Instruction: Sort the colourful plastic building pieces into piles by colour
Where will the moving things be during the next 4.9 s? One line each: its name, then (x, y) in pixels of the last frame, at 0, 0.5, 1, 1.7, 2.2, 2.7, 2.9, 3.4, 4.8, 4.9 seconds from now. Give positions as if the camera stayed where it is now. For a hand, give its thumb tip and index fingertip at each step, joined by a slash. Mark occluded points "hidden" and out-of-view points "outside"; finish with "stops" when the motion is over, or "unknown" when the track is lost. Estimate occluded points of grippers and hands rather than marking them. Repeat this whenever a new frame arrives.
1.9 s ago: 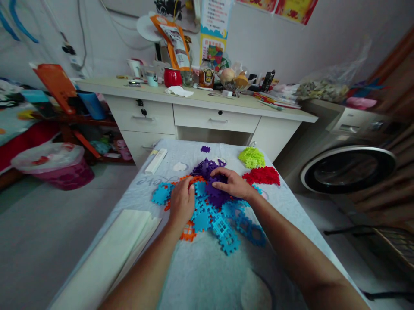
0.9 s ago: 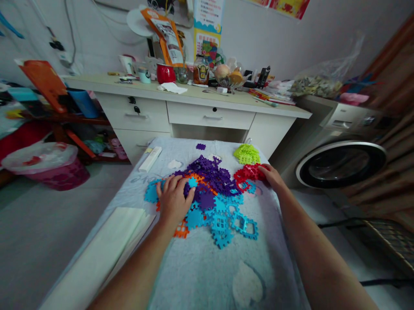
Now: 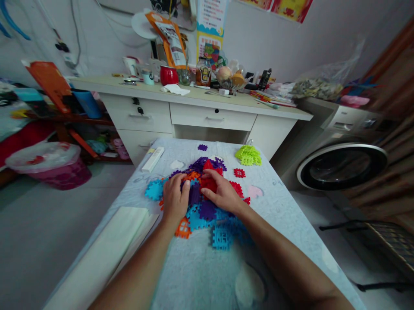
heap of mixed-colour building pieces: (204, 200) (204, 198) (215, 202) stops
bunch of red building pieces: (213, 179) (222, 176) (232, 189) (215, 197) (211, 205) stops
bunch of lime green building pieces: (248, 156) (248, 156) (248, 156) (248, 156) (247, 158) (246, 161) (243, 163) (228, 178) stops
left hand: (187, 182)/(188, 176) (191, 186)/(186, 180) (209, 198)/(208, 184) (187, 181)/(185, 172) (192, 182)/(184, 171) (192, 183)/(184, 172) (192, 182)/(185, 172) stops
right hand: (203, 191)/(202, 172) (205, 197)/(200, 193) (234, 177)/(239, 170) (214, 163)/(213, 155) unknown

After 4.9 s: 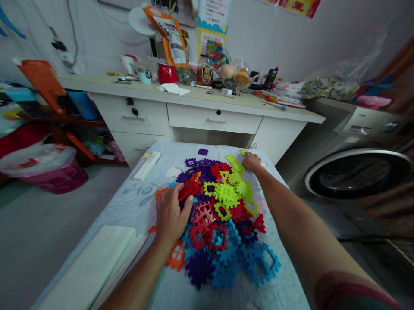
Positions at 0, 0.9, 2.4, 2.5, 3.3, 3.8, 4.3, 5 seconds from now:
heap of mixed-colour building pieces: (215, 220) (213, 219) (213, 223) (214, 223) (215, 225) (217, 218) (218, 221) (217, 231)
bunch of lime green building pieces: (231, 189) (231, 189) (227, 210) (227, 208) (218, 190) (216, 190) (216, 193) (228, 213)
solid purple square piece: (201, 269) (201, 269) outside outside stops
small lime green square piece: (244, 152) (220, 161) hidden hidden hidden hidden hidden hidden
left hand: (190, 197)/(184, 185) (190, 197)/(186, 188) (199, 250)/(188, 193) (204, 248)/(191, 192) (209, 196)/(204, 180) (196, 162)/(200, 159) (223, 176)/(215, 163) (215, 195)/(226, 187)
right hand: (245, 160)/(244, 154) (220, 167)/(222, 162) (236, 239)/(239, 196) (234, 232)/(238, 194) (222, 196)/(222, 175) (246, 183)/(249, 176) (234, 192)/(240, 175) (240, 190)/(236, 177)

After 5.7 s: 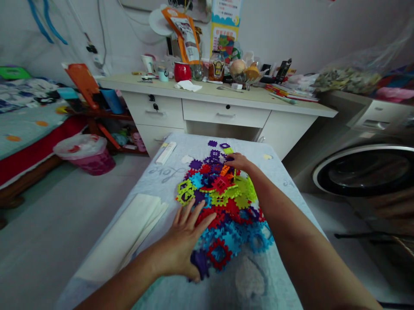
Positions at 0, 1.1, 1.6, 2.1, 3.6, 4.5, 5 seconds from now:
heap of mixed-colour building pieces: (221, 202) (221, 196) (220, 195) (219, 187) (217, 188) (220, 185) (217, 183)
left hand: (199, 281)/(214, 215) (213, 264)/(217, 203) (213, 226)/(216, 197) (220, 192)/(218, 177) (217, 235)/(226, 216) (222, 178)/(226, 170) (202, 161)/(200, 166)

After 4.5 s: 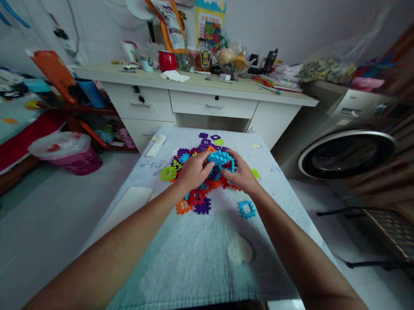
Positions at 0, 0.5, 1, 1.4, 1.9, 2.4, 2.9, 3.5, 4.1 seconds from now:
heap of mixed-colour building pieces: (210, 172) (208, 171) (208, 173) (210, 172) (210, 172) (211, 176) (210, 177) (205, 174) (206, 180)
left hand: (212, 165)/(215, 157) (192, 151)/(191, 157) (202, 184)/(189, 157) (208, 173)/(195, 151) (208, 150)/(196, 140) (193, 152)/(186, 145) (201, 166)/(189, 149) (183, 148)/(182, 146) (186, 150)/(184, 147)
right hand: (222, 172)/(223, 153) (227, 147)/(226, 144) unknown

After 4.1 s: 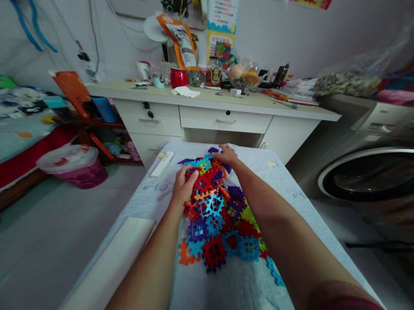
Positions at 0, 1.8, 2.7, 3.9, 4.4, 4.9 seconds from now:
heap of mixed-colour building pieces: (217, 207) (215, 211) (216, 211) (218, 216) (222, 221) (223, 217)
left hand: (196, 172)/(193, 167) (200, 174)/(194, 170) (201, 176)/(197, 172) (196, 168)/(200, 164) (216, 178)/(216, 170) (215, 174)/(213, 166)
right hand: (212, 154)/(219, 146) (213, 157)/(215, 160) (213, 158)/(213, 154) (218, 179)/(214, 175) (235, 211)/(226, 213) (256, 230)/(262, 200)

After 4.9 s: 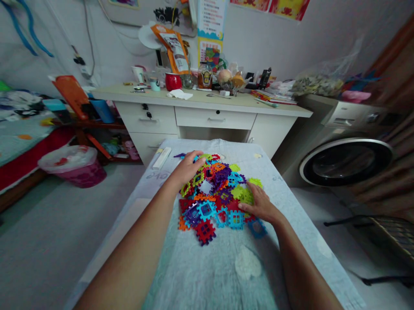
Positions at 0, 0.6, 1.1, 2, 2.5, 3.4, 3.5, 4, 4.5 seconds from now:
heap of mixed-colour building pieces: (213, 194) (212, 192) (211, 195) (207, 189) (208, 188) (210, 187) stops
left hand: (205, 159)/(204, 155) (210, 192)/(205, 168) (226, 187)/(227, 168) (201, 230)/(202, 195) (207, 213)/(193, 181) (191, 161)/(188, 154) (192, 162)/(189, 154) (190, 160)/(192, 157) (206, 174)/(210, 172)
right hand: (239, 203)/(245, 182) (235, 212)/(236, 186) (228, 206)/(231, 187) (218, 168)/(224, 155) (220, 161)/(216, 158) (239, 175)/(240, 171) (237, 176)/(238, 172) (236, 178)/(237, 173) (243, 178)/(239, 173)

